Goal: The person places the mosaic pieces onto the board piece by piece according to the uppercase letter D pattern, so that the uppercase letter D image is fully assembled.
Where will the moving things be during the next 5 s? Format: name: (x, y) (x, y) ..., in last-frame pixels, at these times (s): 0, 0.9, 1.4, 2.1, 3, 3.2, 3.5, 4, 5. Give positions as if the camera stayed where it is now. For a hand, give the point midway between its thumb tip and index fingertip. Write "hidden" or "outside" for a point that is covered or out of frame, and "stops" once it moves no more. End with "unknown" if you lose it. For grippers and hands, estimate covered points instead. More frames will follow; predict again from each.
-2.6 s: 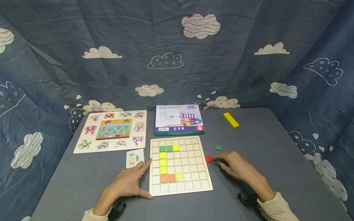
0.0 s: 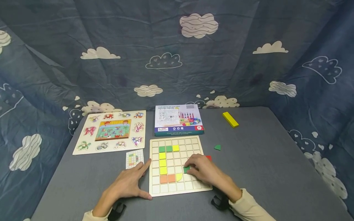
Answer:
red square mosaic piece: (209, 158) (209, 158) (209, 158) (209, 158) (209, 160) (209, 160) (209, 159) (200, 158) (184, 163)
right hand: (190, 168) (190, 168) (190, 167) (203, 159) (212, 160) (213, 160) (213, 159) (204, 158) (189, 163)

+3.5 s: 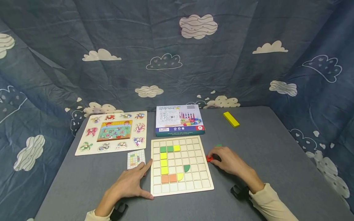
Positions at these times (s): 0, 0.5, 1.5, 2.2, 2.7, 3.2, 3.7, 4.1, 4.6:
red square mosaic piece: (210, 159) (201, 158) (185, 163) stops
green quarter-circle mosaic piece: (219, 145) (219, 145) (219, 145) (219, 145) (219, 145) (219, 147) (201, 146) (186, 148) (184, 152)
right hand: (214, 159) (205, 158) (190, 163) (195, 157) (220, 145) (223, 146) (205, 146) (189, 148) (187, 151)

